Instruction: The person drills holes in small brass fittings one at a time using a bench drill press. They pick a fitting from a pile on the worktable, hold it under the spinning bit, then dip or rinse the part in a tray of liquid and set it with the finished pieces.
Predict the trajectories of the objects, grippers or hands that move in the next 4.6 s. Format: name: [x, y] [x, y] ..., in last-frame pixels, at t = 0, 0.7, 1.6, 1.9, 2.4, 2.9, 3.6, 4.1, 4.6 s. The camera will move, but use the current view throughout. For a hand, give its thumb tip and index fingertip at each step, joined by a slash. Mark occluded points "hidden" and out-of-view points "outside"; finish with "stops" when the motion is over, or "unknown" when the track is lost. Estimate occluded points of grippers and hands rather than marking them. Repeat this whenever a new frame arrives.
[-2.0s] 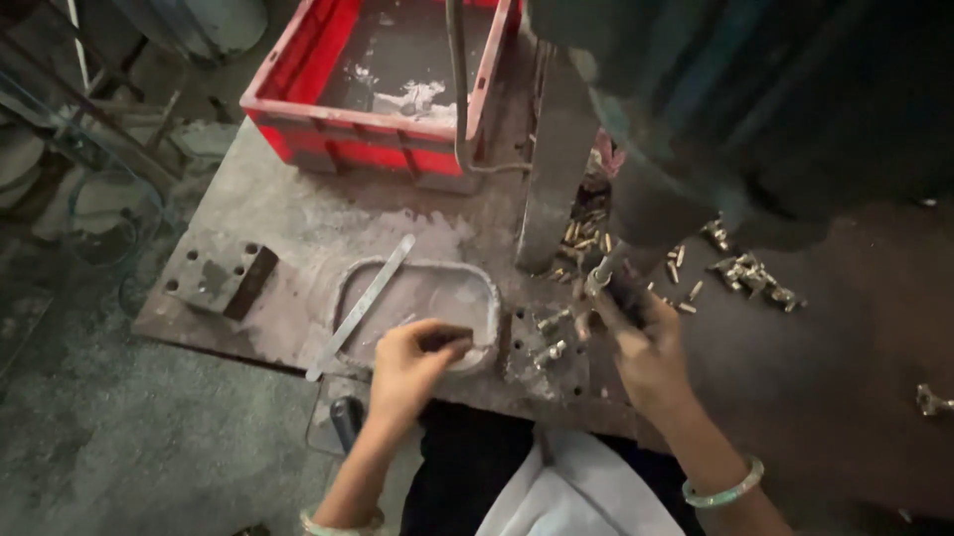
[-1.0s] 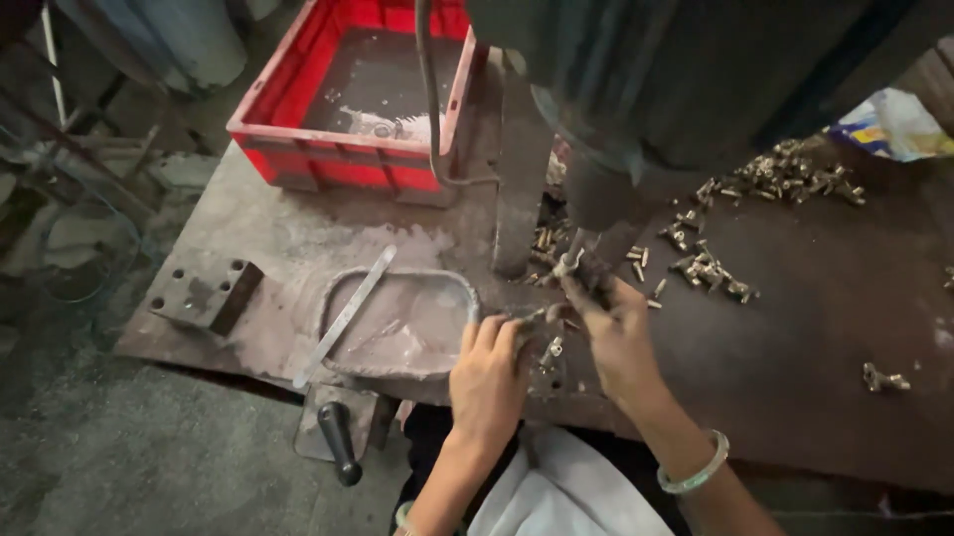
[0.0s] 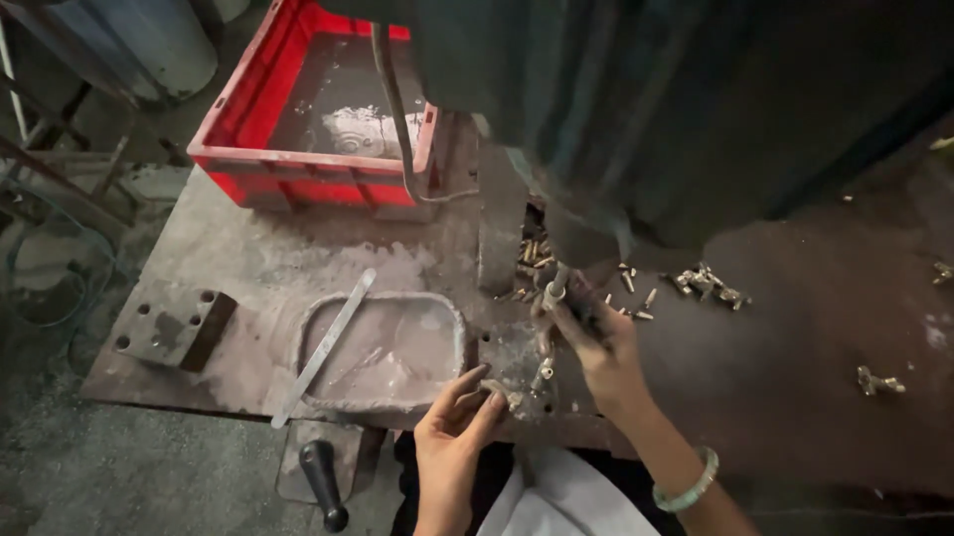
dark rag: [586, 304] [583, 399] [582, 319] [589, 291] [578, 318] [590, 300] [595, 303] [586, 314] [586, 315]
brass valve fitting: [553, 292] [545, 376] hidden hidden hidden hidden hidden hidden hidden
brass valve fitting: [544, 371] [544, 371] [554, 303] [554, 287] [546, 308] [555, 301] [561, 302] [554, 302] [553, 305]
brass valve fitting: hidden hidden hidden hidden [689, 307] [605, 410] [527, 390] stops
small brass pin: hidden hidden hidden hidden hidden hidden [590, 353] [532, 370] [464, 389]
left hand: [498, 402]/[486, 370] [515, 399]/[513, 370] [547, 333]/[541, 290] [561, 393]/[568, 377] [672, 319]/[675, 296] [571, 427]/[581, 397] [620, 394]/[622, 379] [422, 394]/[428, 376] [443, 395]/[448, 383]
right hand: [556, 313]/[542, 306] [566, 389]/[561, 377] [554, 321]/[551, 290] [565, 317]/[554, 310] [552, 317]/[543, 303] [567, 318]/[553, 309] [562, 319]/[552, 306] [555, 319]/[548, 304] [555, 317]/[543, 305]

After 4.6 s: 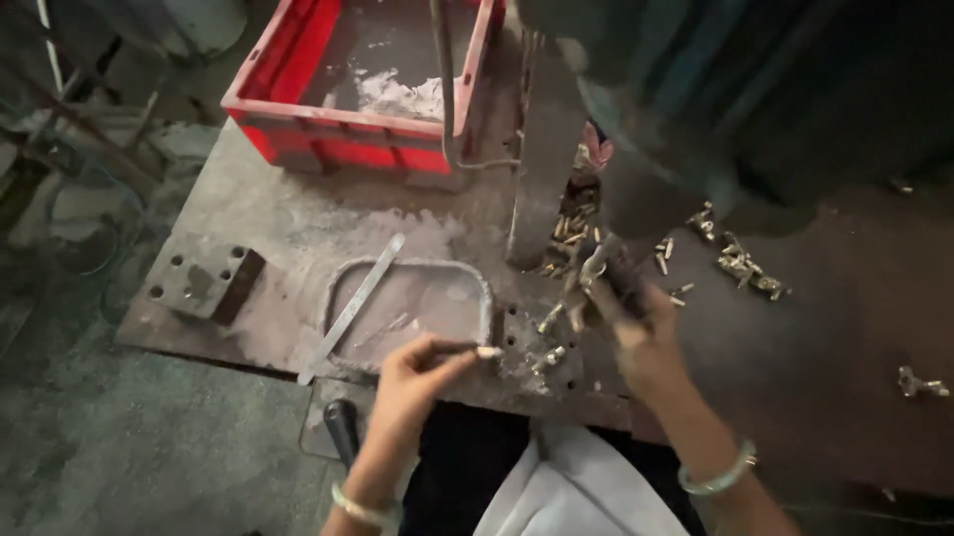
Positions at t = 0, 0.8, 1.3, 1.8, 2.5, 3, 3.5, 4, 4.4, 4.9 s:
dark rag: [625, 281] [626, 270] [625, 281] [624, 274] [605, 295] [598, 459] [582, 324] [617, 276] [611, 288] [617, 254]
brass valve fitting: [593, 268] [594, 255] [594, 262] [594, 258] [573, 273] [525, 475] hidden hidden hidden hidden
brass valve fitting: [550, 359] [550, 359] [550, 359] [550, 359] [550, 359] [550, 359] [557, 313] [580, 272] [573, 274] [580, 255]
left hand: [468, 356]/[472, 344] [517, 376]/[505, 354] [544, 337]/[541, 314] [523, 371]/[510, 334] [564, 311]/[586, 276] [515, 425]/[510, 413] [560, 344]/[559, 308] [557, 337]/[565, 320] [730, 275]/[745, 253] [620, 431]/[619, 417]
right hand: [591, 283]/[580, 270] [593, 278]/[583, 268] [595, 279]/[583, 267] [595, 275]/[581, 267] [592, 308]/[586, 286] [612, 466]/[601, 450] [566, 345]/[558, 324] [592, 301]/[580, 294] [589, 285]/[582, 277] [597, 277]/[582, 262]

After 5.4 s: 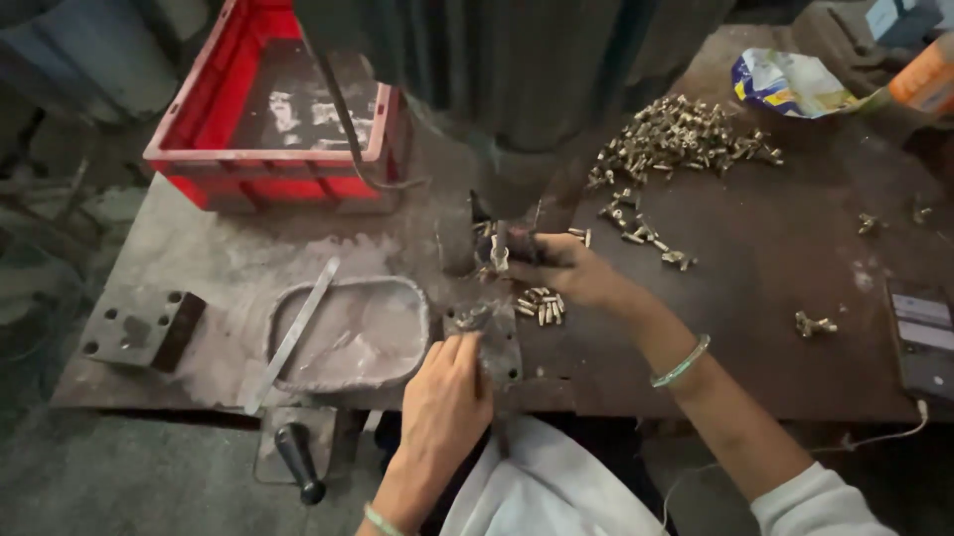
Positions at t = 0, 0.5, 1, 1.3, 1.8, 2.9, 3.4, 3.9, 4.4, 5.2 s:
dark rag: [526, 247] [535, 251] [526, 266] [516, 271] [522, 264] [525, 262] [524, 274] [536, 336] [527, 289] [506, 340]
brass valve fitting: [498, 250] [498, 249] [501, 261] [494, 266] [499, 255] [499, 254] [502, 267] [512, 336] [500, 278] [301, 213]
brass valve fitting: [515, 366] [464, 340] [464, 340] [464, 340] [464, 340] [464, 340] [464, 340] [464, 340] [464, 340] [471, 283]
small brass pin: hidden hidden hidden [403, 353] [456, 360] hidden hidden hidden hidden hidden
left hand: [483, 373]/[485, 332] [562, 319]/[559, 325] [378, 380]/[393, 349] [389, 362]/[398, 352] [446, 378]/[442, 366] [466, 337]/[459, 310] [454, 367]/[441, 341] [440, 349]/[443, 322] [461, 298]/[467, 264] [374, 327]/[376, 295]
right hand: [511, 271]/[494, 255] [512, 272]/[498, 257] [501, 282]/[491, 262] [493, 280]/[484, 270] [497, 274]/[487, 261] [500, 275]/[489, 262] [502, 273]/[489, 262] [524, 336]/[513, 313] [514, 293]/[507, 287] [514, 362]/[507, 353]

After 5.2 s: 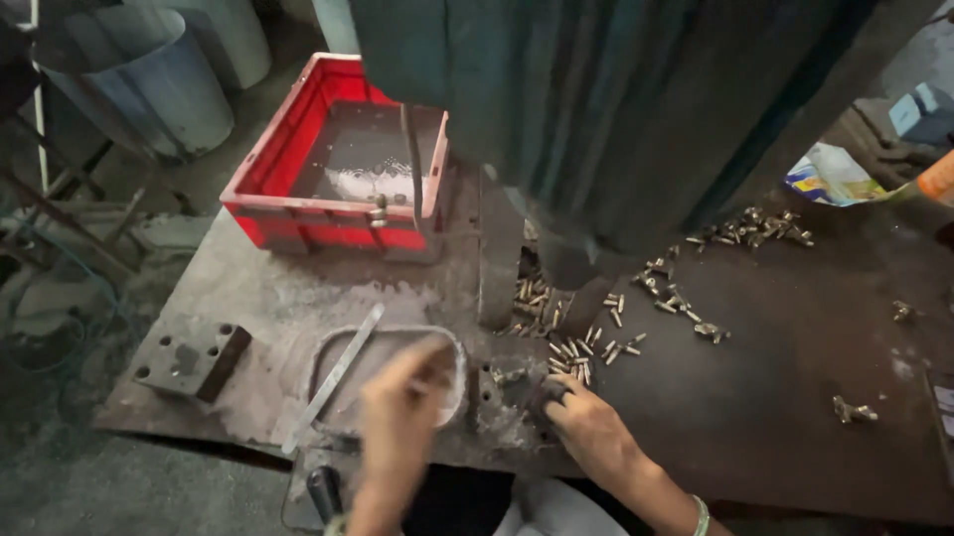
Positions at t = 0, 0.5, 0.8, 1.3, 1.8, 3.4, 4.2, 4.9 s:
dark rag: [549, 398] [566, 335] [588, 328] [577, 337] [572, 333] [575, 325] [568, 325] [567, 327]
brass valve fitting: [537, 334] [543, 303] [541, 297] [533, 305] [524, 299] [576, 299] [584, 301] [586, 312]
brass valve fitting: [711, 332] [711, 332] [711, 332] [711, 332] [711, 332] [711, 332] [546, 412] [523, 411]
left hand: [432, 374]/[436, 344] [539, 337]/[534, 306] [551, 329]/[547, 293] [494, 320]/[493, 287] [300, 262]/[301, 263] [665, 357]/[675, 328] [558, 422]/[549, 394] [617, 367]/[615, 344]
right hand: [555, 421]/[549, 411] [544, 344]/[538, 323] [571, 341]/[568, 317] [551, 340]/[547, 327] [548, 342]/[543, 337] [552, 333]/[544, 323] [551, 332]/[547, 326] [545, 330]/[559, 317]

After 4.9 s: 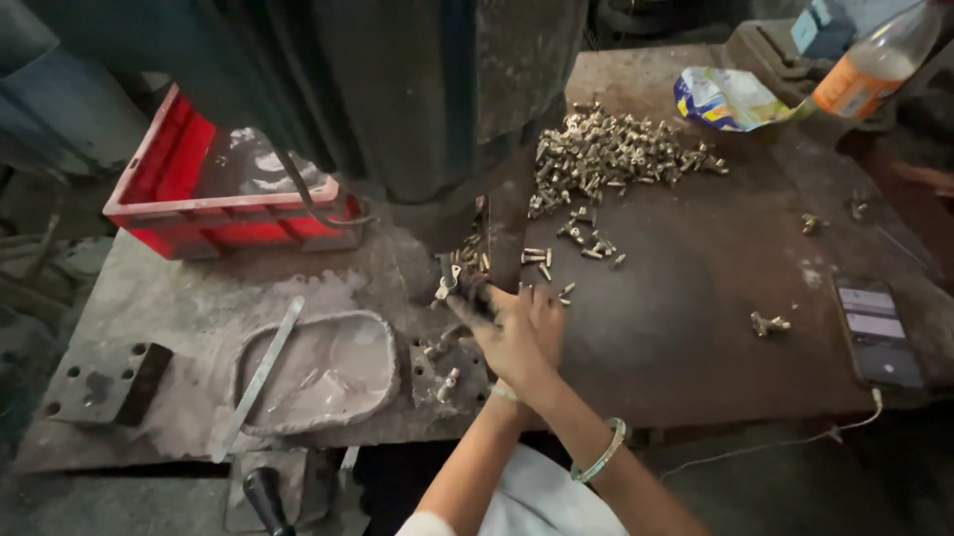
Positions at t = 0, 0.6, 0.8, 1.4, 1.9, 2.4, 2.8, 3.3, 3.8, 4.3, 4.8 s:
flat metal strip: [258, 378] [258, 378] [258, 378] [258, 378] [258, 378] [258, 378] [258, 378] [258, 378] [258, 378] [258, 378] [271, 347]
dark rag: [477, 295] [482, 302] [486, 301] [481, 296] [477, 298] [482, 297] [489, 303] [485, 297] [498, 307] [502, 445] [532, 456]
brass valve fitting: [447, 284] [453, 291] [456, 295] [455, 288] [450, 288] [454, 287] [460, 290] [456, 286] [452, 281] [463, 437] hidden
small brass pin: hidden hidden hidden hidden [421, 414] [442, 401] hidden hidden hidden hidden hidden
left hand: [546, 324]/[542, 302] [576, 342]/[576, 330] [534, 421]/[531, 408] [363, 396]/[365, 386] [414, 431]/[415, 420] [446, 423]/[437, 404] [424, 388]/[413, 361] [428, 386]/[422, 362] [386, 338]/[358, 300] [442, 437]/[441, 414] [243, 349]/[238, 341]
right hand: [452, 302]/[470, 286] [464, 308]/[467, 292] [463, 316]/[455, 305] [458, 308]/[449, 297] [455, 307]/[446, 298] [459, 305]/[451, 294] [461, 309]/[453, 298] [461, 306]/[451, 294] [477, 321]/[467, 307] [502, 439]/[500, 429] [521, 480]/[514, 450]

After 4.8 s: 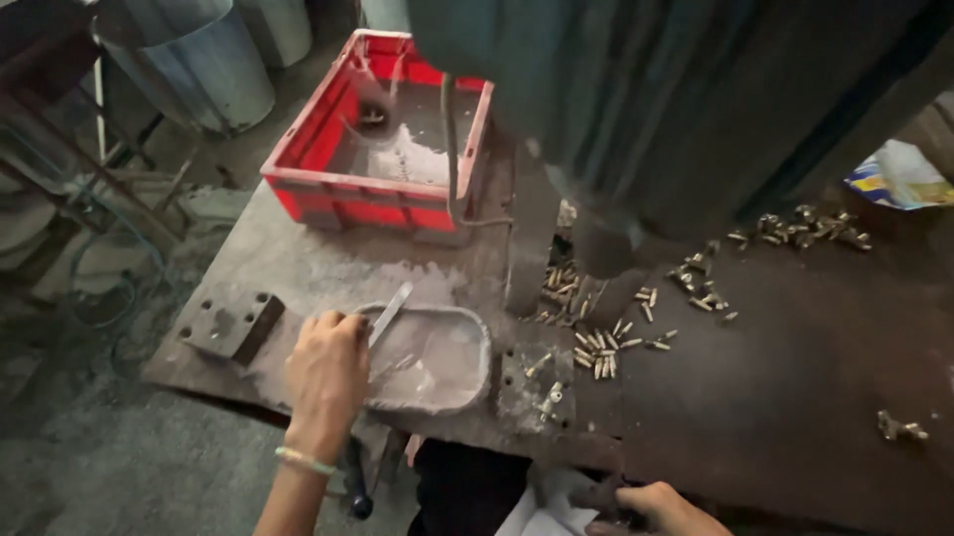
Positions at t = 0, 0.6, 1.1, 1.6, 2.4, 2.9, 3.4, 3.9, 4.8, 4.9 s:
flat metal strip: [373, 333] [347, 363] [352, 333] [390, 374] [366, 373] [364, 377] [372, 374] [395, 338] [381, 368] [374, 372]
dark rag: [608, 502] [517, 380] [488, 376] [490, 384] stops
left hand: [371, 330]/[367, 322] [347, 378]/[362, 351] [376, 353]/[396, 333] [388, 395]/[410, 374] [379, 386]/[398, 357] [380, 399]/[410, 377] [382, 400]/[408, 375] [411, 349]/[429, 341] [385, 377]/[403, 363] [384, 383]/[401, 367]
right hand: [592, 523]/[591, 491] [480, 424]/[507, 380] [447, 423]/[489, 389] [453, 420]/[496, 387] [451, 427]/[493, 399] stops

